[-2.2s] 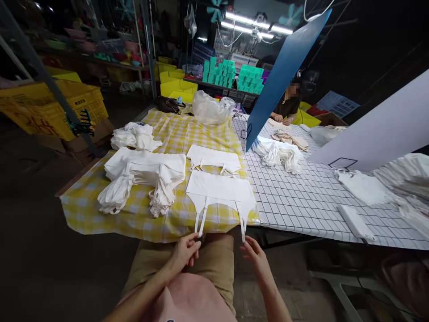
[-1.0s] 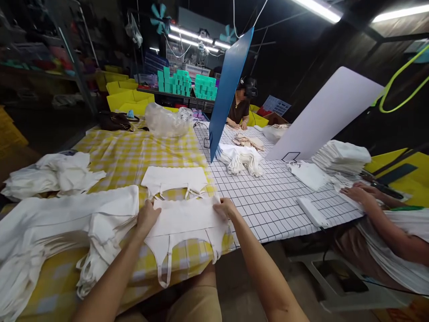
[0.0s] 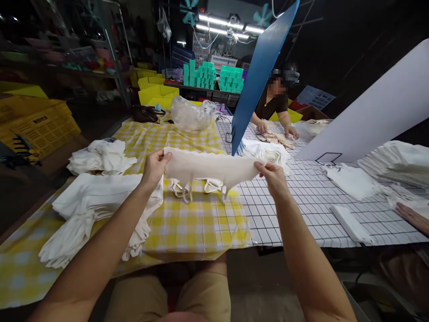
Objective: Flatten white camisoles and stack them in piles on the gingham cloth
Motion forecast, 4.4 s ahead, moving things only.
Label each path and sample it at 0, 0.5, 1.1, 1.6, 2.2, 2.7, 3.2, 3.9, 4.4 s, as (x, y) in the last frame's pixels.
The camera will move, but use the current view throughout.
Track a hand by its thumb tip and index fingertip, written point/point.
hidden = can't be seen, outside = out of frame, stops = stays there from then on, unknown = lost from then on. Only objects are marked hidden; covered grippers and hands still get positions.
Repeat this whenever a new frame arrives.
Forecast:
white camisole: (211, 167) (205, 231) (204, 227) (153, 200) (44, 202) (120, 188) (120, 187) (111, 188) (111, 188)
left hand: (173, 155)/(174, 155) (160, 245)/(172, 245) (162, 237)/(173, 234) (88, 186)/(101, 182) outside (81, 177)/(86, 181) (82, 177)/(85, 177) (87, 169)/(82, 164) (171, 162)/(171, 162)
right hand: (254, 164)/(253, 169) (248, 240)/(244, 240) (256, 232)/(252, 230) (234, 171)/(235, 170) (153, 164)/(163, 176) (159, 173)/(161, 178) (161, 174)/(162, 177) (186, 173)/(188, 170) (222, 165)/(225, 166)

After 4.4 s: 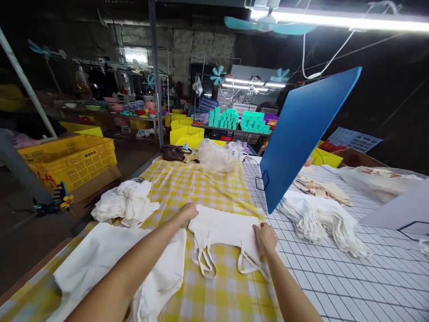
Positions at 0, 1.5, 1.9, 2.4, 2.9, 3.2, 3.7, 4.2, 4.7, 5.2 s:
white camisole: (226, 228) (225, 228) (232, 226) (282, 297) outside (243, 311) (245, 320) (243, 320) (241, 314) (241, 312)
left hand: (195, 215)/(195, 213) (198, 207)/(198, 207) (200, 199)/(200, 200) (192, 219)/(186, 217) (189, 275)/(193, 269) (190, 267)/(196, 254) (204, 293)/(219, 276) outside outside outside
right hand: (257, 225)/(260, 226) (256, 225)/(254, 227) (264, 219)/(261, 224) (369, 276)/(355, 279) (294, 312)/(295, 318) (294, 297)/(290, 294) outside outside outside outside

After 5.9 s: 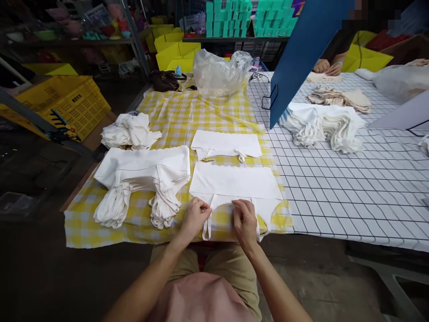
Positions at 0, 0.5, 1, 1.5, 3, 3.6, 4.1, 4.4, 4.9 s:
left hand: (208, 209)/(209, 211) (209, 199)/(207, 198) (206, 191)/(210, 188) (207, 179)/(209, 183) (213, 208)/(213, 204) (212, 257)/(217, 246) (209, 257)/(218, 250) (200, 197)/(205, 188) (198, 170)/(199, 162)
right hand: (238, 208)/(232, 203) (257, 214)/(255, 208) (256, 211)/(256, 211) (265, 198)/(261, 200) (275, 213)/(272, 206) (273, 245)/(273, 236) (273, 245)/(272, 239) (292, 202)/(292, 197) (266, 178)/(269, 178)

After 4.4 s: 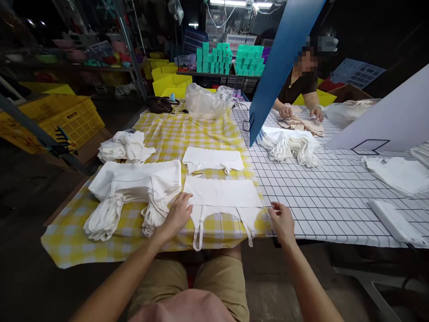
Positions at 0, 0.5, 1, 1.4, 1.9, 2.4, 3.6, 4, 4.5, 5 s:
white camisole: (222, 195) (223, 194) (226, 191) (232, 166) (225, 219) (233, 209) (134, 125) (100, 143) (140, 172) (139, 173)
left hand: (190, 205)/(195, 197) (189, 181)/(190, 174) (194, 173)/(194, 168) (189, 167)/(194, 164) (178, 234)/(193, 230) (182, 201)/(191, 199) (57, 100)/(77, 108) (31, 118)/(50, 125) (111, 163)/(113, 168) (108, 167)/(108, 161)
right hand: (270, 207)/(270, 204) (248, 188)/(251, 188) (254, 176)/(252, 179) (278, 173)/(275, 172) (266, 234)/(264, 232) (282, 203)/(278, 202) (206, 87)/(211, 104) (161, 108)/(167, 117) (174, 161)/(180, 167) (176, 164)/(180, 168)

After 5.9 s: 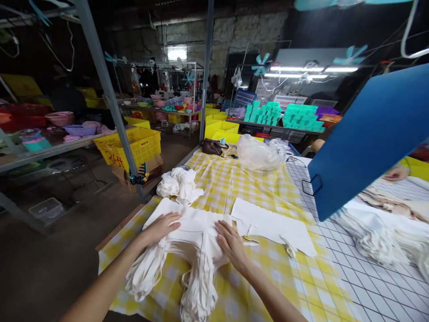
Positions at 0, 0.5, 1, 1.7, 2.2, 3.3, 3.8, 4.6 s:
white camisole: (273, 226) (273, 226) (272, 226) (271, 225) (278, 218) (291, 306) (291, 299) (292, 305)
left hand: (180, 225)/(184, 217) (219, 213)/(220, 206) (243, 209)/(243, 207) (241, 197)/(242, 198) (242, 195)/(247, 194) (236, 258)/(244, 241) (255, 320)/(257, 311) outside
right hand: (220, 235)/(215, 226) (284, 240)/(282, 238) (292, 240)/(286, 246) (308, 232)/(307, 233) (312, 224)/(312, 226) (342, 303)/(346, 314) outside outside

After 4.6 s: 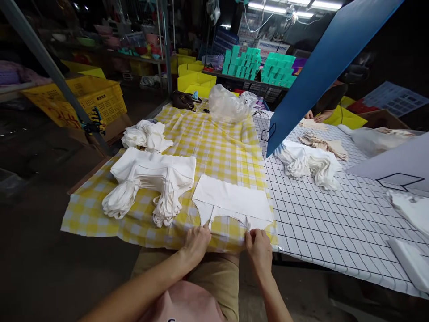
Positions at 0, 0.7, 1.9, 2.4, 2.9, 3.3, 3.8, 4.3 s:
left hand: (208, 235)/(206, 233) (216, 223)/(212, 215) (213, 181)/(214, 177) (213, 183)/(213, 178) (211, 185)/(211, 180) (202, 216)/(204, 211) (203, 196)/(205, 190) (202, 237)/(206, 235)
right hand: (248, 232)/(250, 237) (255, 223)/(252, 221) (252, 196)/(249, 198) (251, 195)/(249, 198) (255, 195)/(253, 197) (264, 227)/(261, 226) (275, 243)/(273, 237) (273, 248)/(271, 241)

